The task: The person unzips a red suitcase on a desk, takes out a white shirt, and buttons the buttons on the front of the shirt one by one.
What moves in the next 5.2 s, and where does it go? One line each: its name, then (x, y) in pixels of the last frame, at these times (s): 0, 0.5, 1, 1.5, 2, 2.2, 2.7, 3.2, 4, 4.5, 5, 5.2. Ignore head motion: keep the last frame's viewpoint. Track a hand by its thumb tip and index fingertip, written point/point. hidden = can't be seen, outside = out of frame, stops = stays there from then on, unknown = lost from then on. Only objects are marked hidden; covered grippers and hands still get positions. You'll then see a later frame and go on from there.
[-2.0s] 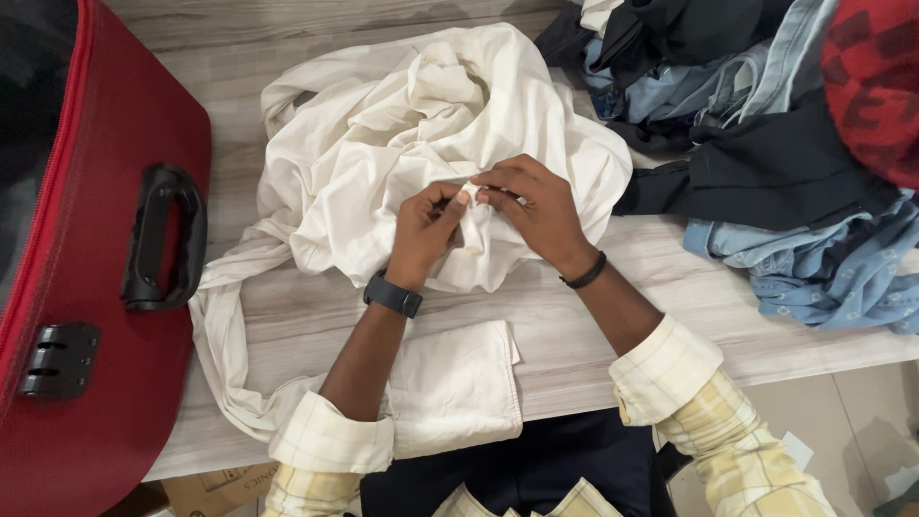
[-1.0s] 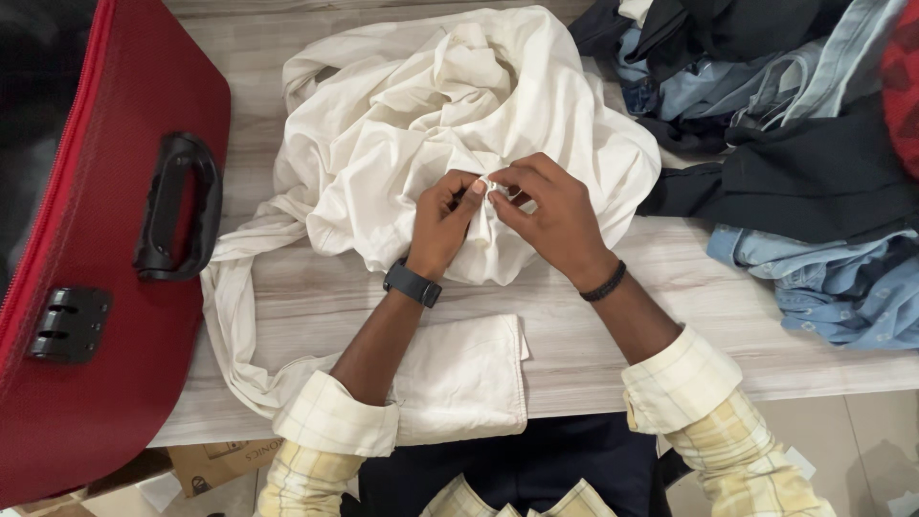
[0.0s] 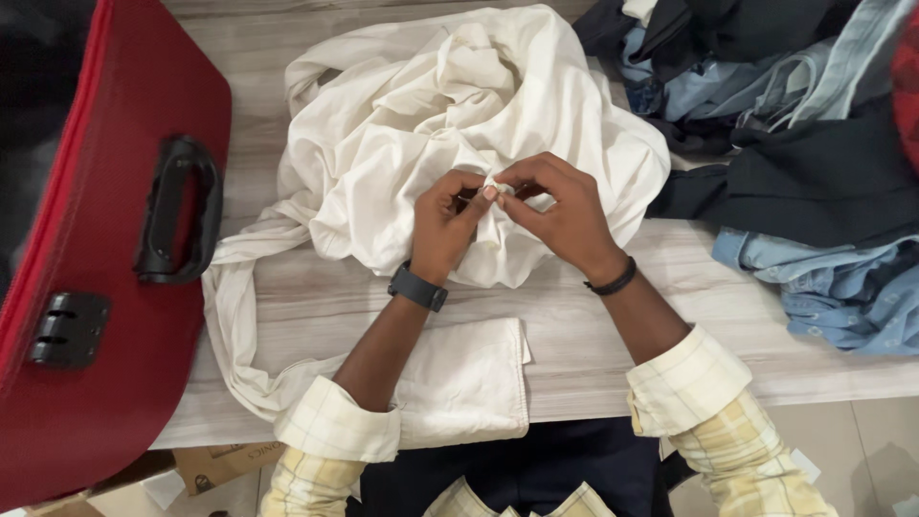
left hand: (492, 191)/(491, 188) (495, 185)/(488, 182) (488, 182)/(485, 175) (499, 195)/(503, 191) (498, 187)/(505, 178) (511, 209)/(505, 192) (495, 189)/(501, 184) (498, 191)/(500, 190) (498, 185)/(490, 196) (495, 183)/(486, 195) stops
right hand: (498, 199)/(499, 177) (505, 188)/(508, 178) (501, 195)/(499, 183) (520, 189)/(512, 178) (508, 189)/(515, 175) (509, 183)/(526, 179) (521, 191)/(514, 173) (511, 205)/(504, 174) (507, 193)/(539, 132) (503, 195)/(547, 126) (516, 190)/(537, 131) (512, 198)/(525, 139)

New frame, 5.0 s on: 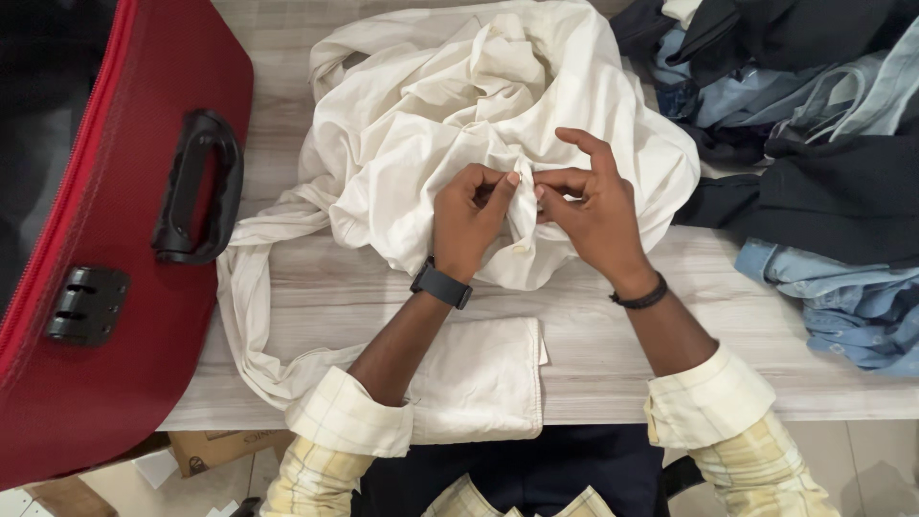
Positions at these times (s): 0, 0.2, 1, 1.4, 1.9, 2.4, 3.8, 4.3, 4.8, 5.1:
white button-up shirt: (494, 139) (494, 141) (491, 140) (495, 141) (501, 141) (495, 142) (499, 137) (493, 127) (502, 198) (499, 234)
left hand: (515, 178)/(508, 188) (512, 176)/(508, 188) (514, 180)/(515, 194) (508, 179)/(517, 184) (518, 191)/(526, 202) (520, 188)/(524, 191) (508, 176)/(513, 174) (485, 157)/(488, 138) (408, 219)/(402, 211) (474, 173)/(475, 144)
right hand: (540, 187)/(564, 129) (535, 196)/(552, 136) (518, 194)/(549, 151) (526, 190)/(528, 172) (528, 205)/(526, 184) (533, 194)/(536, 182) (545, 178)/(546, 163) (525, 189)/(529, 175) (593, 205)/(575, 201) (561, 346)/(529, 316)

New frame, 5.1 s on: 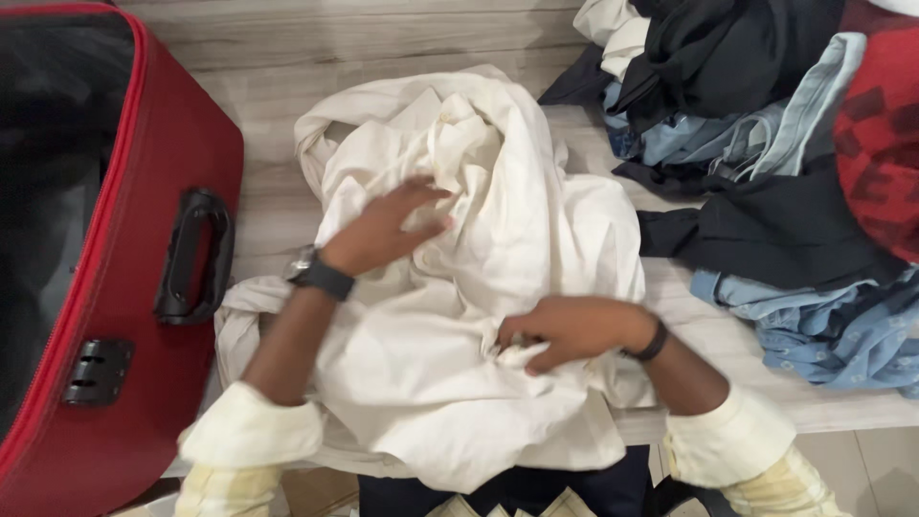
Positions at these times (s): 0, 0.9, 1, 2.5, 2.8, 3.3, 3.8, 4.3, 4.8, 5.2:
white button-up shirt: (467, 273) (458, 223) (456, 214) (450, 205) stops
left hand: (439, 220)/(442, 194) (455, 303)/(451, 263) (450, 280)/(449, 241) (498, 247)/(487, 249) (501, 248)/(490, 252) (501, 249)/(491, 244) (503, 248)/(496, 245) (496, 255)/(500, 246) (494, 242)/(489, 236) (502, 246)/(498, 243)
right hand: (528, 373)/(499, 347) (484, 288)/(491, 281) (489, 271)/(492, 263) (514, 242)/(511, 227) (517, 237)/(516, 229) (513, 236)/(503, 242) (520, 233)/(533, 224) (522, 232)/(530, 216) (514, 240)/(521, 222) (536, 218)/(553, 210)

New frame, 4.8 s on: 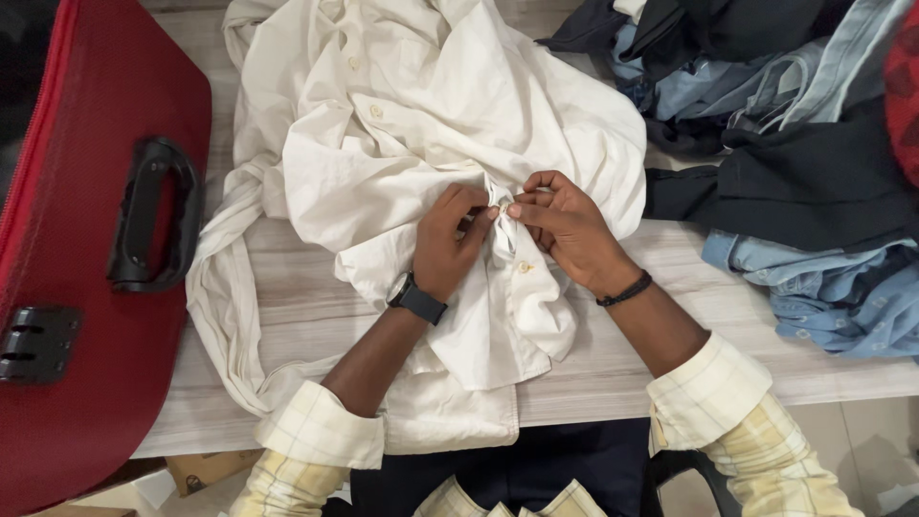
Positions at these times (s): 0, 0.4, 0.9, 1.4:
right hand: (515, 209)/(523, 188) (541, 184)/(559, 175) (516, 205)/(546, 175) (508, 214)/(531, 181)

